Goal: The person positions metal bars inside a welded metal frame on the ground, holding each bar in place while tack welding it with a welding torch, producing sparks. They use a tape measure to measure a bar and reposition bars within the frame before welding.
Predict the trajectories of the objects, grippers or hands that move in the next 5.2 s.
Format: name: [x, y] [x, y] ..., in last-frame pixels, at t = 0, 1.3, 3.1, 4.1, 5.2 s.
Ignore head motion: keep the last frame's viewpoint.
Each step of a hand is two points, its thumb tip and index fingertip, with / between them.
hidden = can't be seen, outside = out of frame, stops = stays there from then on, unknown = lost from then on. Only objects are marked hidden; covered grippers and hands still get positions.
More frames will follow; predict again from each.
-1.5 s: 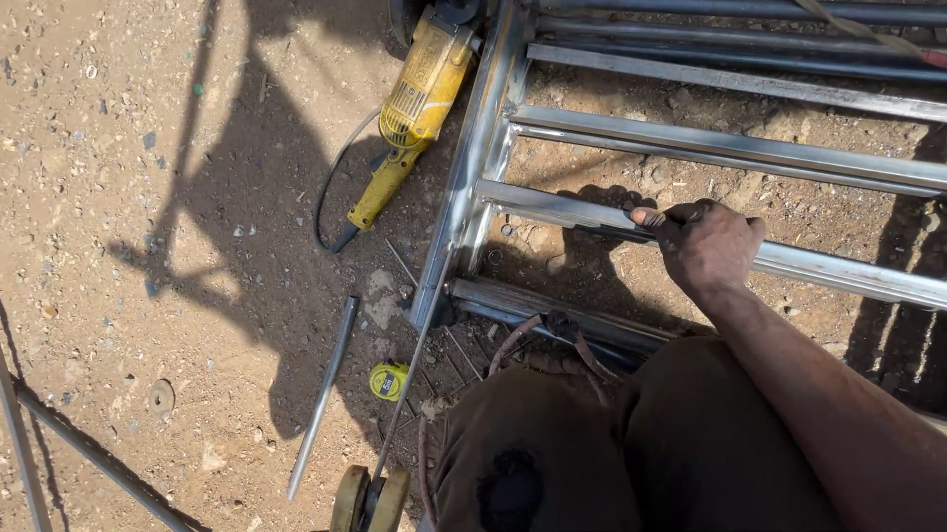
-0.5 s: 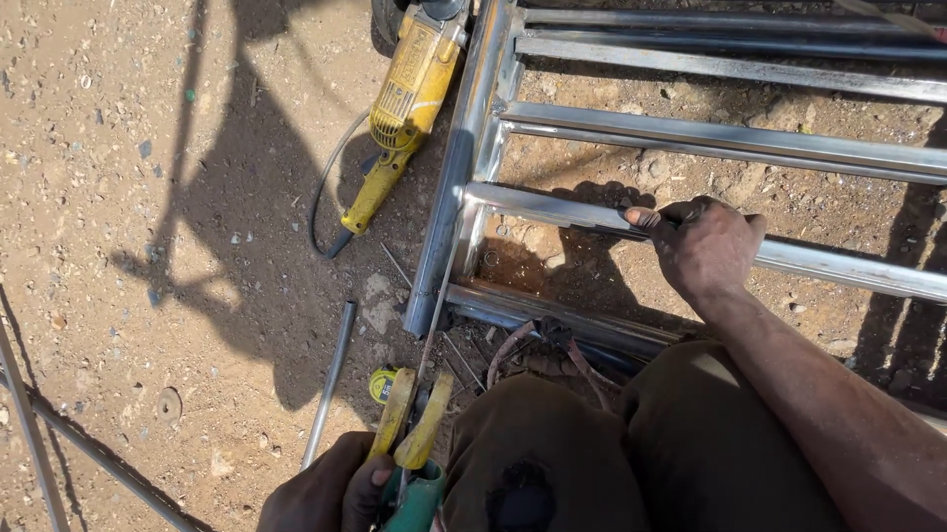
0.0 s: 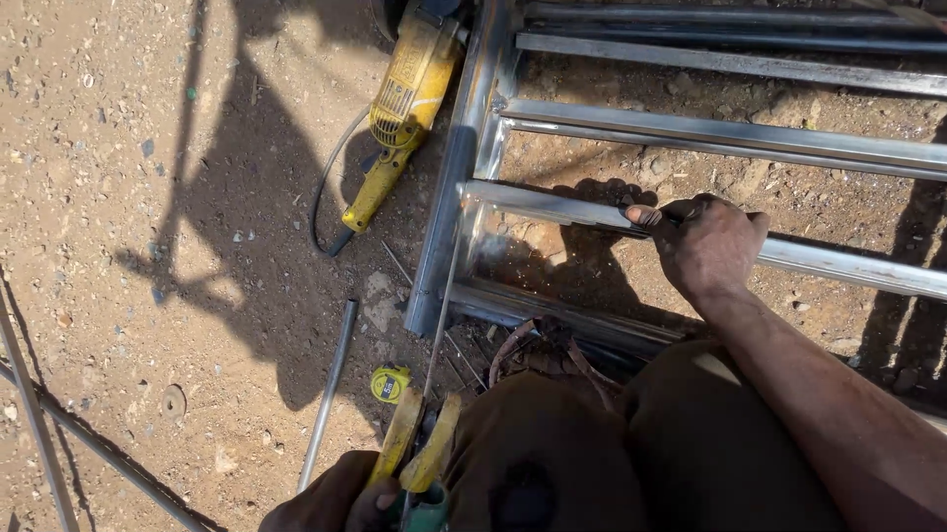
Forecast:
yellow and green welding electrode holder: [414, 461] [417, 467] [325, 444] hidden hidden
square steel bar: [740, 247] [739, 249] [735, 250] [727, 244] [710, 240]
left hand: [387, 482]/[394, 474] [395, 484]/[398, 472] [303, 462]/[319, 462] [447, 381]/[450, 380] [577, 269]/[577, 264]
right hand: [665, 234]/[672, 234] [658, 228]/[669, 227] [637, 219]/[672, 246] [631, 206]/[669, 246] [655, 185]/[665, 241]

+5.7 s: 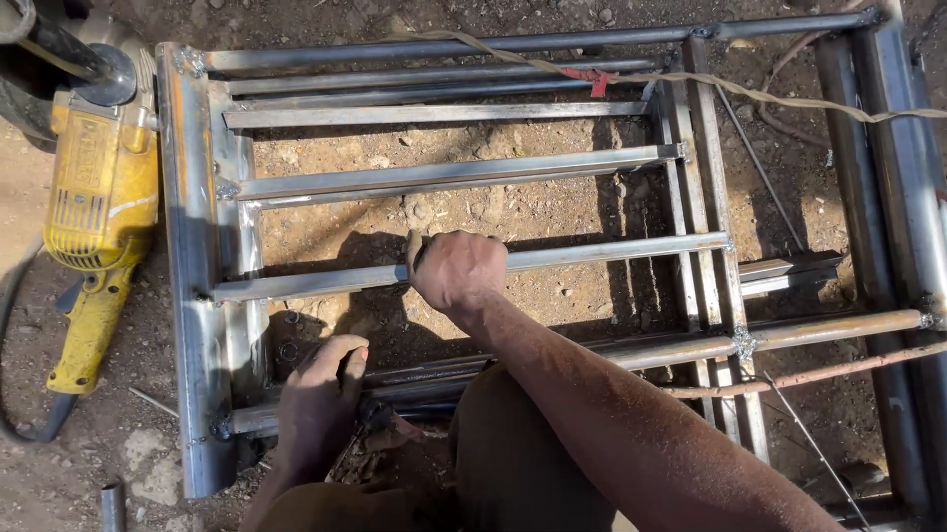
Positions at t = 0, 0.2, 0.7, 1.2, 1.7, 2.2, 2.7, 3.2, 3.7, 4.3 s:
square steel bar: [476, 265] [472, 264] [483, 266] [486, 263] [485, 261] [489, 262] [489, 261] [502, 259] stops
left hand: [361, 350]/[365, 338] [362, 349]/[361, 336] [361, 356]/[362, 373] [360, 360]/[349, 395] [361, 348]/[362, 339] [359, 356]/[350, 396] [379, 351]/[365, 332] [377, 357]/[361, 407] [378, 354]/[375, 351] [378, 351]/[374, 336]
right hand: [404, 232]/[437, 283] [399, 236]/[438, 287] [406, 241]/[434, 288] [408, 234]/[435, 290] [408, 234]/[432, 286] [410, 236]/[431, 291] [406, 236]/[430, 292] [405, 237]/[435, 285] [406, 230]/[443, 273] [400, 235]/[414, 256]

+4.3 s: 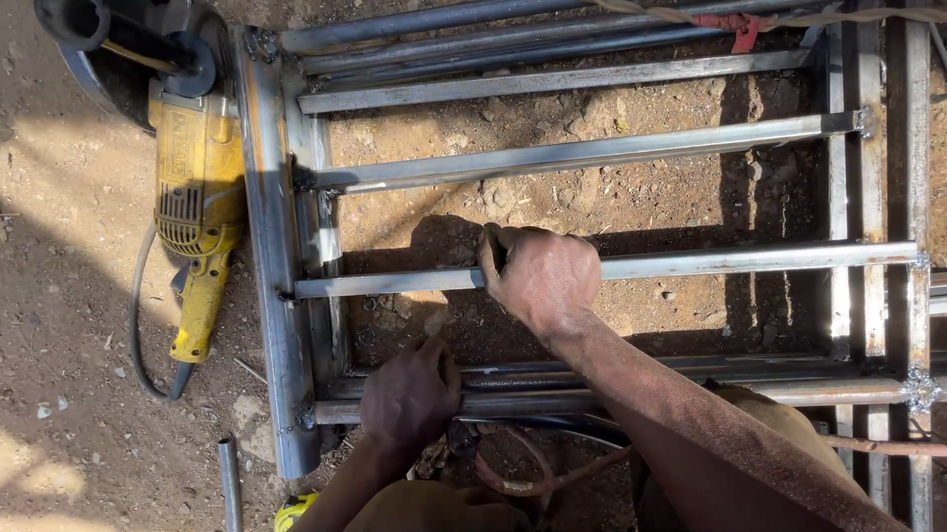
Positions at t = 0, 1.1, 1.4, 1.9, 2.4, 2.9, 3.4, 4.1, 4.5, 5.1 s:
left hand: [455, 359]/[451, 337] [454, 360]/[449, 350] [455, 359]/[449, 360] [456, 359]/[449, 352] [456, 360]/[451, 330] [455, 360]/[449, 358] [454, 361]/[446, 372] stops

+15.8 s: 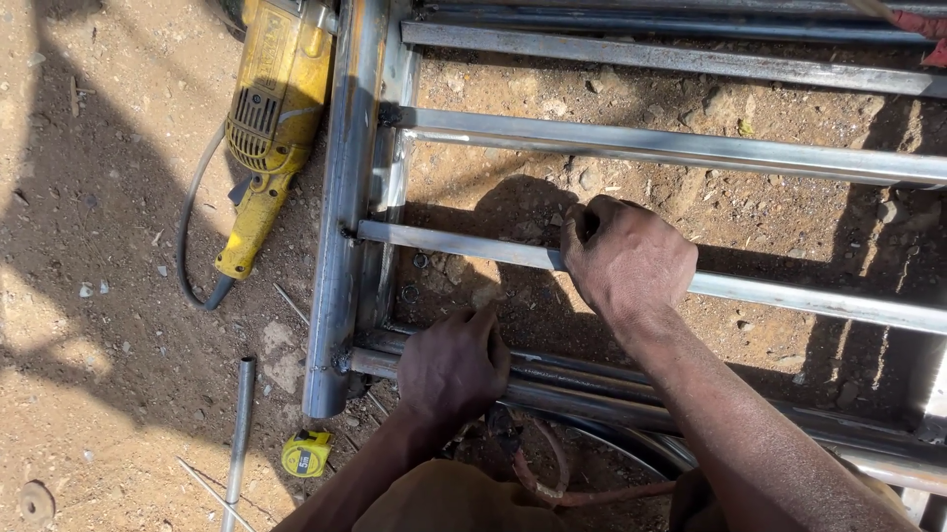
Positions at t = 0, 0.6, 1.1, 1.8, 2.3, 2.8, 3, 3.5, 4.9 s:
right hand: [573, 214]/[590, 241] [571, 212]/[591, 240] [573, 213]/[591, 242] [575, 211]/[592, 242] [572, 212]/[591, 240] [572, 212]/[589, 239] [572, 209]/[588, 238] [575, 212]/[590, 238] [532, 249]/[532, 238]

